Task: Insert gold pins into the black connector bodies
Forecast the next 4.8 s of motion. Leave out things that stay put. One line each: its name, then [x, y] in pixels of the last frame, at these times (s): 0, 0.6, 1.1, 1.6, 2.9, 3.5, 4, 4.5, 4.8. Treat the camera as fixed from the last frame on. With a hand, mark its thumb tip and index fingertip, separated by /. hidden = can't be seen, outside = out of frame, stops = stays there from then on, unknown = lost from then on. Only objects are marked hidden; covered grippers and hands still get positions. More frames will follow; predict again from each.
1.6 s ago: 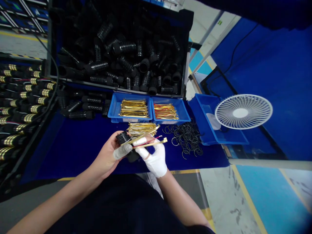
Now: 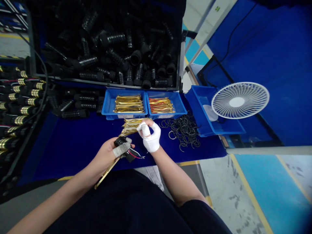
black connector body: [125, 148] [122, 145] [122, 145] [119, 130] [122, 122] [120, 128] [138, 133] [145, 132] [144, 131]
gold pin with red wire: [107, 172] [113, 167] [114, 165] [138, 124] [129, 113] [120, 121] [140, 130] [145, 132] [143, 132]
small black ring clip: hidden hidden hidden hidden hidden [178, 136] [172, 126] [156, 133] [155, 133]
left hand: [129, 145]/[128, 141] [128, 143]/[127, 140] [125, 140]/[124, 143] [131, 141]/[118, 123] [123, 106]/[122, 105] [119, 109]/[122, 114] [140, 128]/[144, 126] [156, 140]/[150, 119] [153, 137]/[149, 119]
right hand: [140, 126]/[138, 133] [161, 133]/[147, 147] [128, 135]/[124, 143] [135, 135]/[134, 128] [132, 127]/[124, 128] [128, 144]/[123, 128] [171, 126]/[170, 124] [161, 138]/[156, 132] [157, 138]/[152, 134]

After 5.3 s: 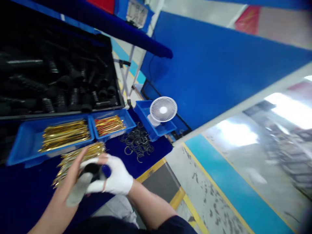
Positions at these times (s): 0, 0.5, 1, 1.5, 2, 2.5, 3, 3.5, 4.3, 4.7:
black connector body: [92, 174] [85, 174] [79, 175] [83, 166] [86, 171] [86, 182] [88, 169] [86, 171] [86, 167] [86, 168]
gold pin with red wire: [82, 167] [81, 169] [81, 171] [83, 168] [79, 177] [87, 178] [89, 168] [82, 174] stops
small black ring clip: hidden hidden [108, 150] [94, 163] hidden hidden hidden hidden hidden hidden
right hand: [81, 194]/[84, 168] [114, 150]/[112, 143] [113, 150]/[108, 146] [101, 162]/[97, 163] [87, 178]/[88, 159] [117, 161]/[113, 152] [105, 167]/[98, 166] [92, 174]/[95, 159] [79, 178]/[83, 157] [81, 179]/[84, 155]

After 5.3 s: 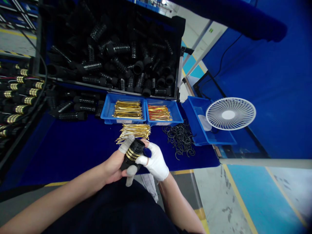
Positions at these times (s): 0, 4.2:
black connector body: [72, 116] [57, 142]
left hand: [135, 139]/[147, 149] [67, 143]/[66, 128]
right hand: [132, 155]/[133, 149] [151, 144]/[152, 142]

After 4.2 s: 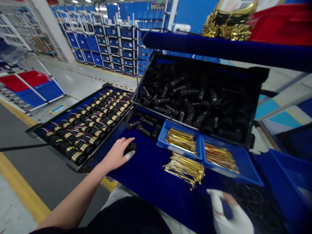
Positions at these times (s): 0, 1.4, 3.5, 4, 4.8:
black connector body: [130, 148] [172, 173] [180, 178] [181, 183] [183, 185]
gold pin with white wire: hidden [216, 191] [193, 187] [195, 194] [192, 189]
left hand: [133, 151]/[135, 139] [174, 160]/[181, 167] [190, 185]/[184, 173] [198, 203]/[189, 184] [195, 186]/[189, 180]
right hand: [211, 194]/[210, 192] [236, 191]/[243, 195] [189, 189]/[191, 196] [190, 197]/[194, 204] [200, 192]/[198, 191]

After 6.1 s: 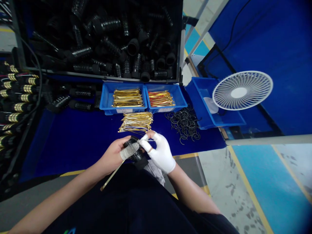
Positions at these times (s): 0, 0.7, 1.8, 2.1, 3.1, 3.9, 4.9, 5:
black connector body: [136, 153] [130, 144] [101, 135] [100, 134] [99, 132] [107, 137] [128, 145] [128, 147]
gold pin with white wire: [113, 174] [115, 168] [107, 127] [110, 126] hidden [119, 128] [106, 173] [103, 173]
gold pin with black wire: hidden hidden hidden hidden [108, 127] [120, 120] [110, 171] [108, 173]
left hand: [140, 149]/[140, 150] [134, 141]/[134, 144] [95, 120]/[106, 125] [98, 122]/[109, 123] [85, 118]/[106, 117] [101, 124]/[116, 124] [132, 142]/[134, 137] [133, 144]/[135, 139]
right hand: [140, 144]/[142, 148] [161, 140]/[148, 150] [117, 89]/[117, 88] [115, 99]/[115, 97] [109, 129]/[111, 131] [134, 123]/[134, 121] [133, 134]/[136, 138] [132, 141]/[135, 145]

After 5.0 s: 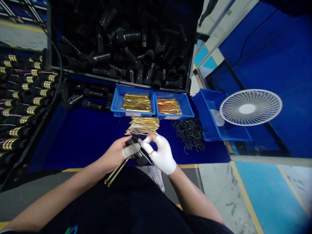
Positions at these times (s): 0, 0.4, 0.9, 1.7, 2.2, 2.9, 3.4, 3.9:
black connector body: [137, 150] [133, 144] [134, 146] [115, 142] [119, 147] [117, 136] [123, 137] [124, 140]
gold pin with white wire: [112, 174] [119, 166] [123, 161] [110, 135] [120, 138] [123, 128] hidden hidden
gold pin with black wire: [116, 174] [121, 166] [126, 161] [109, 133] [121, 136] [124, 127] hidden hidden
gold pin with red wire: hidden hidden hidden hidden hidden [169, 113] [135, 133] [137, 138]
left hand: [142, 148]/[144, 143] [139, 145]/[136, 138] [134, 138]/[134, 139] [116, 125]/[124, 136] [122, 129]/[129, 139] [115, 123]/[122, 122] [133, 138]/[129, 128] [121, 128]/[131, 129]
right hand: [140, 145]/[144, 149] [187, 138]/[171, 153] [139, 132]/[134, 142] [161, 98]/[160, 99] [162, 98]/[160, 100] [174, 112]/[173, 111] [133, 142]/[137, 145] [137, 141]/[136, 146]

